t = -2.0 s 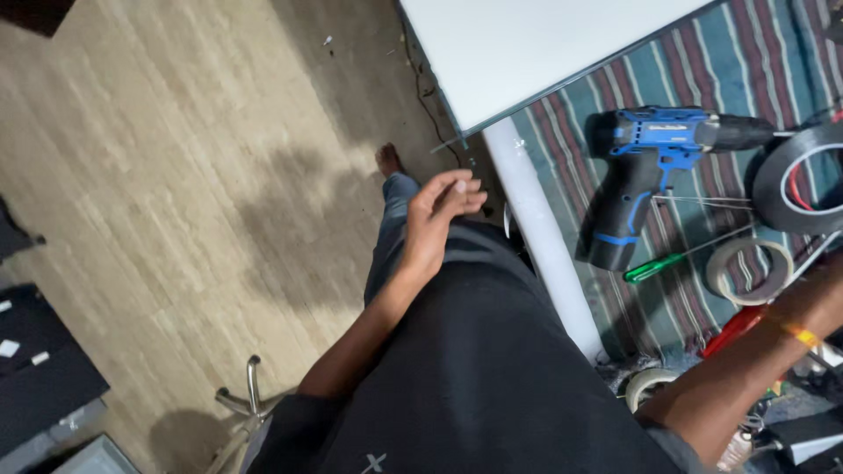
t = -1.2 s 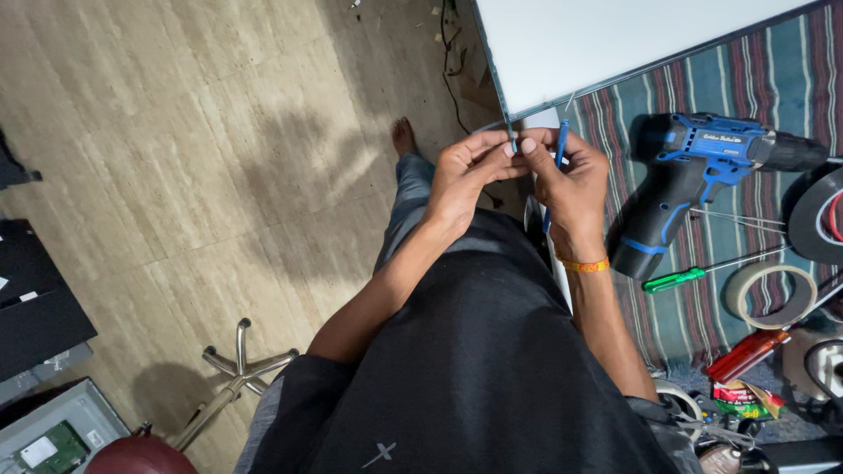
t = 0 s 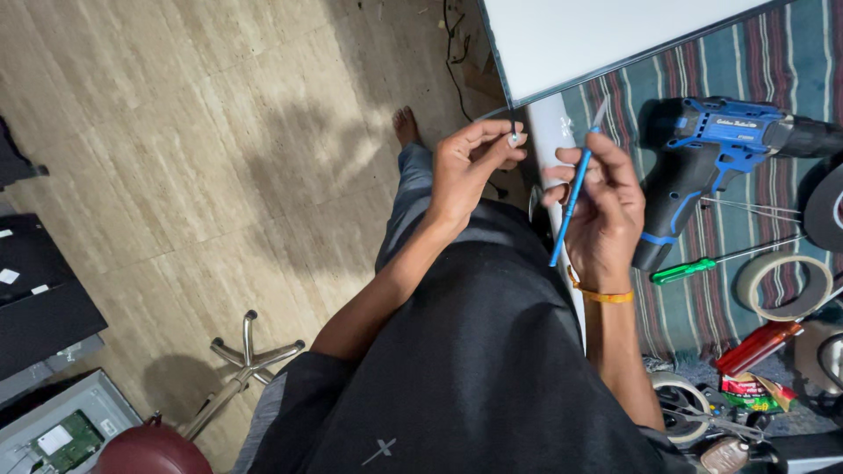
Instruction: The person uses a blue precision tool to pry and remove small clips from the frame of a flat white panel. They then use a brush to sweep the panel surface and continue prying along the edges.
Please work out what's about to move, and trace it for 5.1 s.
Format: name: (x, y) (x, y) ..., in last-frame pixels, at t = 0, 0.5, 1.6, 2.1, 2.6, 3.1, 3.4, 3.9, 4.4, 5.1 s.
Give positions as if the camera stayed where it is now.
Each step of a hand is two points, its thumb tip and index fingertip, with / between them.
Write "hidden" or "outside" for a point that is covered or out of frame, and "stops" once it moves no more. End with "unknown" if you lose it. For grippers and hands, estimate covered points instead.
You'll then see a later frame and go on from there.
blue precision knife: (580, 180) (617, 141) stops
right hand: (593, 171)/(595, 142) (571, 142)/(575, 129) (554, 132)/(570, 125) stops

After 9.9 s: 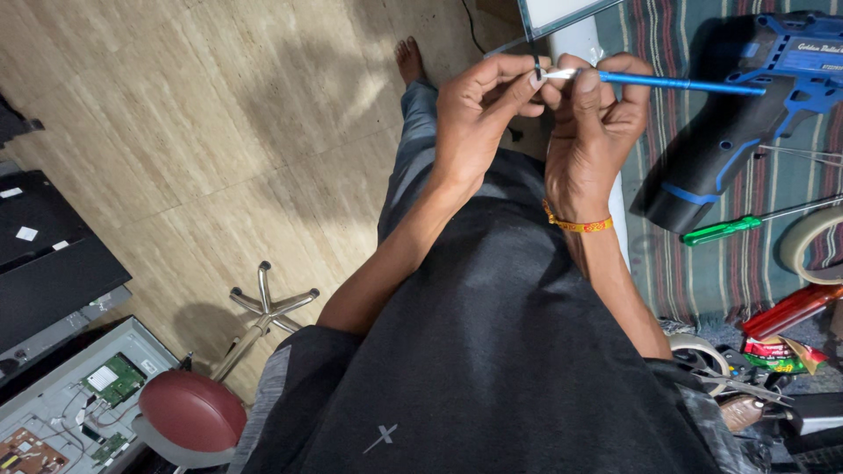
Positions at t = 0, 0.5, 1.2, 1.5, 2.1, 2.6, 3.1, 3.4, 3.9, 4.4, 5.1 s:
blue precision knife: (656, 80) (656, 82) (657, 83) (656, 82) (655, 86) (655, 85) (651, 87) (644, 80) (645, 77) (589, 117) (609, 74)
right hand: (590, 76)/(604, 65) (589, 78)/(603, 67) (589, 77)/(604, 65) (587, 77)/(602, 66) (585, 80)/(602, 72) (583, 77)/(599, 68) (577, 80)/(594, 70) (574, 69)/(591, 62) (596, 58)/(604, 58) (536, 88)/(568, 78) (569, 32)/(579, 39)

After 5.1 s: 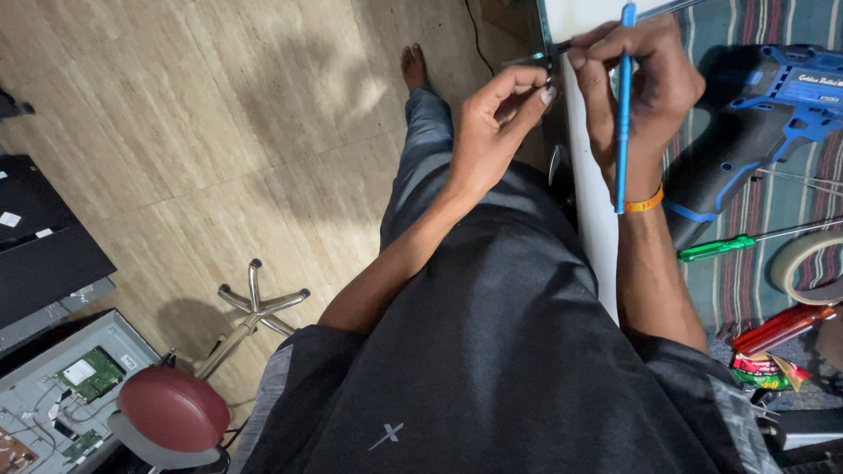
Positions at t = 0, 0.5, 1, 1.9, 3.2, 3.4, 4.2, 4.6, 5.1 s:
blue precision knife: (624, 90) (636, 65) (628, 64) (700, 79) (697, 40) (700, 36) (591, 104) (635, 133) (605, 148)
thin black and blue tape strip: (549, 68) (533, 73) (548, 77) stops
left hand: (549, 94)/(553, 83) (518, 90)/(560, 61) (542, 49)/(521, 4) (539, 39)/(530, 16) (545, 38)/outside (542, 41)/outside (540, 34)/(528, 11) (519, 21)/(529, 26) (521, 44)/(525, 37)
right hand: (587, 47)/(597, 54) (597, 12)/(602, 13) (577, 16)/(579, 10) (621, 77)/(638, 59) (631, 55)/(637, 48) (630, 51)/(649, 50) (551, 98)/(578, 103) (597, 121)/(625, 129) (571, 136)/(597, 143)

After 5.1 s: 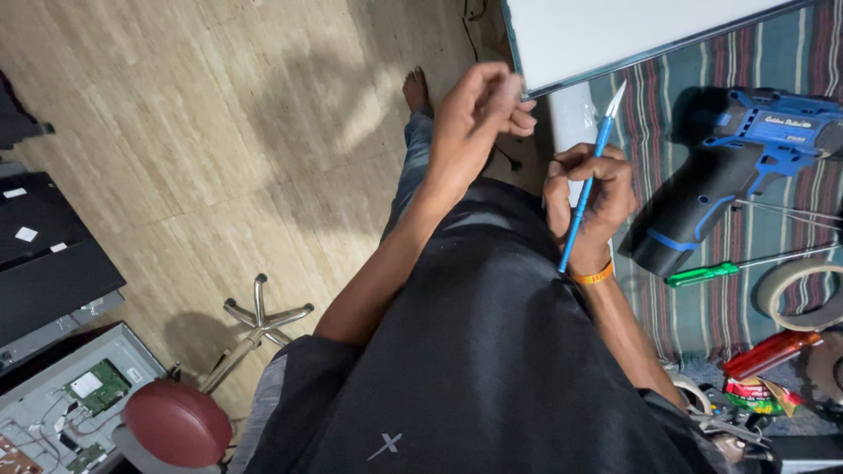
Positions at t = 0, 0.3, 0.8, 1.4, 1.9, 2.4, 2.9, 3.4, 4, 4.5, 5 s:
blue precision knife: (591, 176) (580, 185) (557, 207) (547, 221) (582, 200) (589, 176) (601, 151) (626, 187) (465, 203) (446, 131) (521, 271)
left hand: (512, 84)/(517, 76) (515, 148)/(532, 155) (521, 187)/(533, 177) (526, 174)/(532, 179) (483, 163)/(498, 172) (525, 182)/(520, 176) (479, 173)/(481, 166) (457, 159)/(472, 153) (423, 168)/(444, 167) (392, 156)/(407, 158) (249, 47)/(275, 65)
right hand: (560, 165)/(584, 172) (547, 171)/(571, 180) (535, 193)/(546, 202) (526, 207)/(539, 206) (546, 184)/(569, 189) (545, 163)/(569, 167) (555, 141)/(582, 149) (585, 175)/(613, 182) (437, 208)/(443, 199) (432, 117)/(440, 117) (528, 259)/(537, 262)

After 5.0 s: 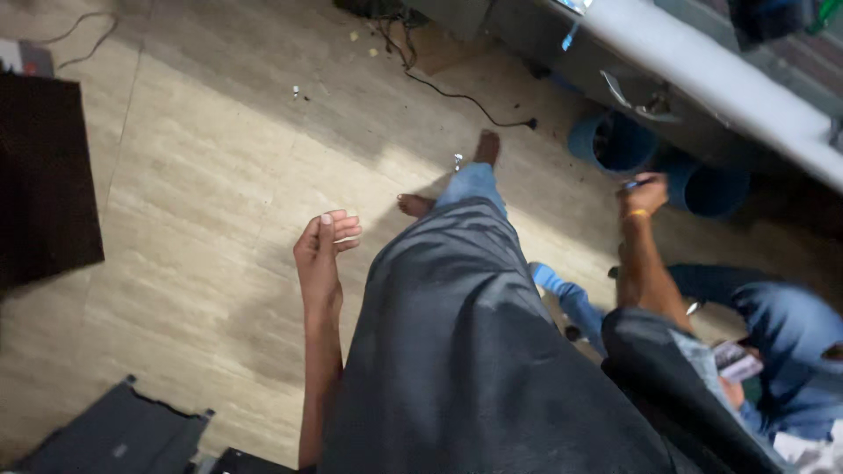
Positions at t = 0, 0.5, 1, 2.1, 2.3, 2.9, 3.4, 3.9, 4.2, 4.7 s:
blue precision knife: (636, 183) (555, 195) (301, 41) outside outside outside outside outside outside outside
left hand: (326, 217)/(345, 214) (313, 198)/(333, 198) (118, 63)/(154, 67) outside outside outside outside outside outside outside
right hand: (631, 170)/(642, 164) (566, 171)/(557, 176) (266, 30)/(284, 47) outside outside outside outside outside outside outside

